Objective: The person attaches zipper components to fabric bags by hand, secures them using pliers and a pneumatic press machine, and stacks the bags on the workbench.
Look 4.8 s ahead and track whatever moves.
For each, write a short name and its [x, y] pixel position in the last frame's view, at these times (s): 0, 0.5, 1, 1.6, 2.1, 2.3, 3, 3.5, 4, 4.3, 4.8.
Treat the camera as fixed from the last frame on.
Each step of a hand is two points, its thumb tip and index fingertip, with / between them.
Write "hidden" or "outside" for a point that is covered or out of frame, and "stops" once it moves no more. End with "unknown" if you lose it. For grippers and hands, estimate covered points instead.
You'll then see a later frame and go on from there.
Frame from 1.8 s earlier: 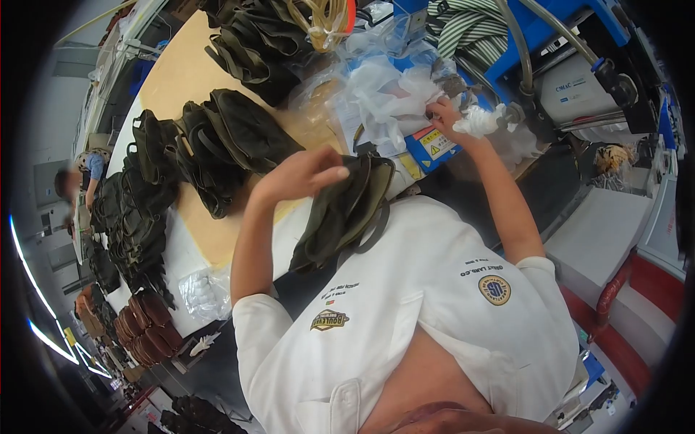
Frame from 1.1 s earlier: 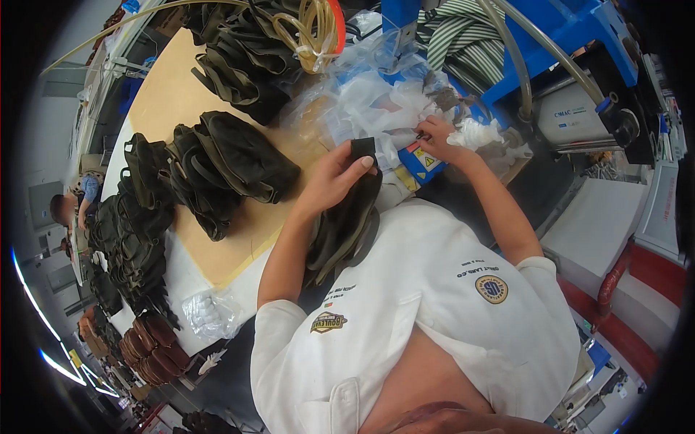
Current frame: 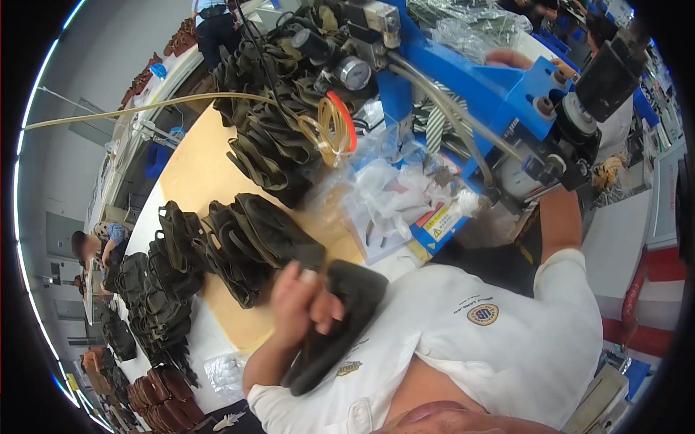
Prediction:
olive canvas zipper bag: [339, 320] [373, 285] [376, 281] [378, 284] [392, 296] [398, 294] [430, 285] [429, 281] [444, 271] [451, 267] [457, 260]
left hand: [310, 268]/[322, 272] [390, 229]/[404, 226] [389, 223]/[399, 228] [403, 233]/[409, 237] [426, 249]/[428, 253] [434, 248]/[435, 250] [476, 246]/[479, 247] [479, 240]/[478, 248] [479, 236]/[479, 241] [481, 236]/[480, 243] [474, 222]/[471, 230]
right hand: [498, 74]/[484, 55] outside outside outside outside [467, 7]/outside [495, 242]/[502, 227] [490, 229]/[488, 232] [489, 225]/[483, 235] [490, 225]/[484, 231] [488, 211]/[481, 220]

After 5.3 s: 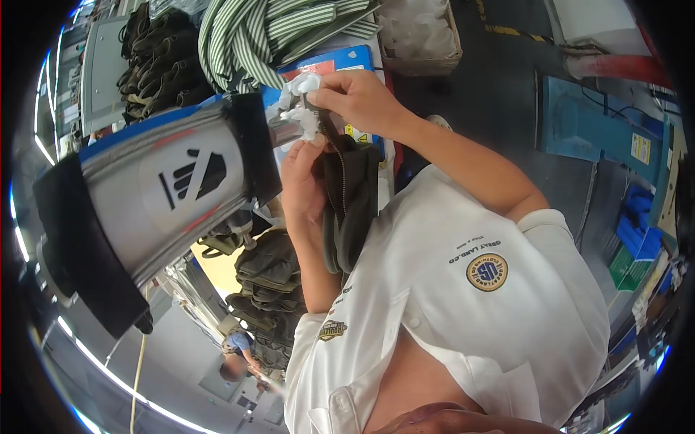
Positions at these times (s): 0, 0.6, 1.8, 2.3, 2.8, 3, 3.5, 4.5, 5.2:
olive canvas zipper bag: [347, 195] [355, 190] [362, 199] [376, 234] [362, 238] [357, 238] [343, 243] [319, 240] [307, 240]
small metal zipper slider: hidden hidden hidden hidden [375, 205] [374, 208] [362, 228] [355, 219] [343, 236]
left hand: [318, 137]/[328, 138] [313, 137]/[322, 136] [312, 132]/[322, 136] [360, 198]/[361, 184] [373, 214]/[363, 212] [374, 217]/[362, 216] [362, 222]/[363, 224] [357, 230]/[338, 221] [348, 245]/[334, 236]
right hand: [313, 96]/[326, 112] [318, 96]/[328, 109] [317, 95]/[325, 111] [370, 159]/[370, 161] [371, 188]/[370, 186] [371, 196]/[371, 195] [374, 221]/[360, 214] [362, 212]/[350, 218] [351, 228]/[339, 237]

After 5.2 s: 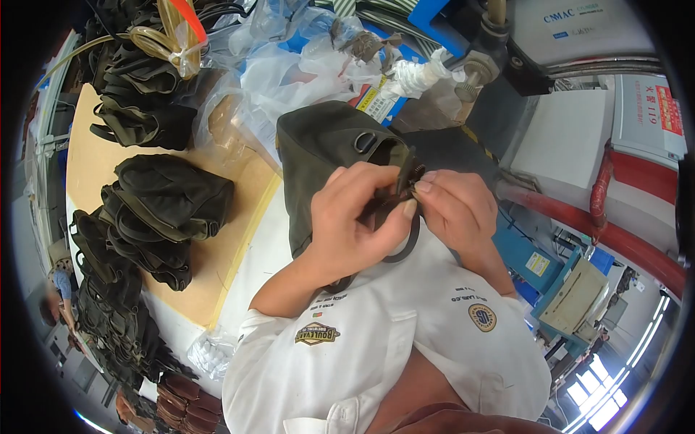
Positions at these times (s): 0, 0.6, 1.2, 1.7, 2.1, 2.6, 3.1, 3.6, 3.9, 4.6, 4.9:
olive canvas zipper bag: [337, 168] [308, 186] [313, 184] [313, 183] [314, 186] [344, 187] [373, 191] [391, 177] [392, 180] [384, 179] [374, 187]
small metal zipper slider: [412, 187] [397, 202] [396, 203] [395, 205] [395, 203] [407, 155] hidden hidden hidden hidden hidden
left hand: [402, 201]/[401, 180] [400, 221]/[380, 169] [388, 209]/[379, 186] [384, 209]/[374, 187] [385, 208]/[371, 181] [391, 160]/[394, 152] [430, 139]/[415, 140] [432, 95]/[419, 105] [432, 88]/[416, 96] [433, 87]/[418, 95] [430, 119]/[414, 124]
right hand: [416, 184]/[424, 183] [398, 203]/[411, 197] [405, 203]/[410, 197] [403, 206]/[408, 202] [399, 198]/[406, 196] [410, 160]/[419, 160] [434, 130]/[436, 135] [445, 67]/[442, 79] [448, 63]/[446, 74] [448, 62]/[446, 73] [455, 88]/[444, 94]

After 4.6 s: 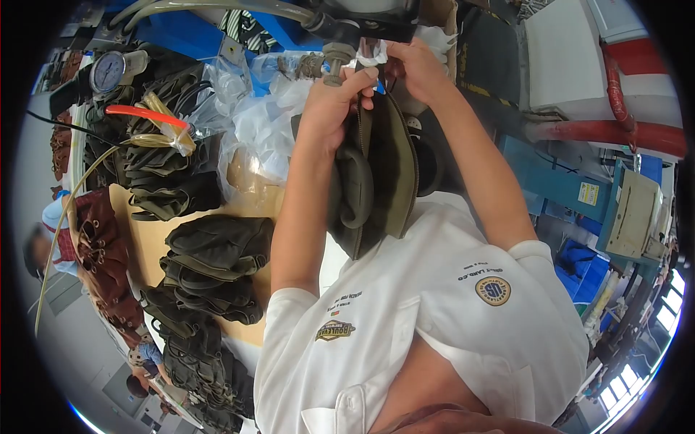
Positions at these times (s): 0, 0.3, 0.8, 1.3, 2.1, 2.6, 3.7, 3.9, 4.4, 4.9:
olive canvas zipper bag: [372, 168] [366, 177] [347, 241] [330, 380] [225, 316] [132, 310] [183, 318] [186, 339] [180, 326] [180, 326]
bunch of olive canvas bags: [179, 315] [179, 315] [179, 315] [179, 315] [168, 325] [182, 326] [203, 360] [200, 363] [194, 353] [194, 353]
bunch of olive canvas bags: [215, 288] [215, 288] [215, 288] [215, 288] [215, 288] [215, 288] [215, 288] [215, 288] [215, 288] [224, 313]
bunch of olive canvas bags: [221, 245] [221, 245] [221, 245] [221, 245] [221, 245] [221, 245] [221, 245] [221, 245] [221, 245] [222, 274]
left hand: [373, 72]/[367, 85] [380, 101]/[370, 111] [315, 236]/[323, 229] [281, 417]/[288, 411] [179, 340]/[172, 345] [192, 350]/[189, 350] [212, 374]/[209, 378] [214, 380]/[209, 383] [209, 343]/[196, 351] [239, 328]/[216, 322]
right hand: [379, 43]/[381, 53] [395, 62]/[390, 72] [388, 233]/[356, 173] [398, 362]/[338, 331] [202, 353]/[203, 342] [112, 332]/[109, 315] [177, 318]/[179, 300] [195, 346]/[186, 326] [174, 346]/[155, 345] [267, 301]/[255, 286]

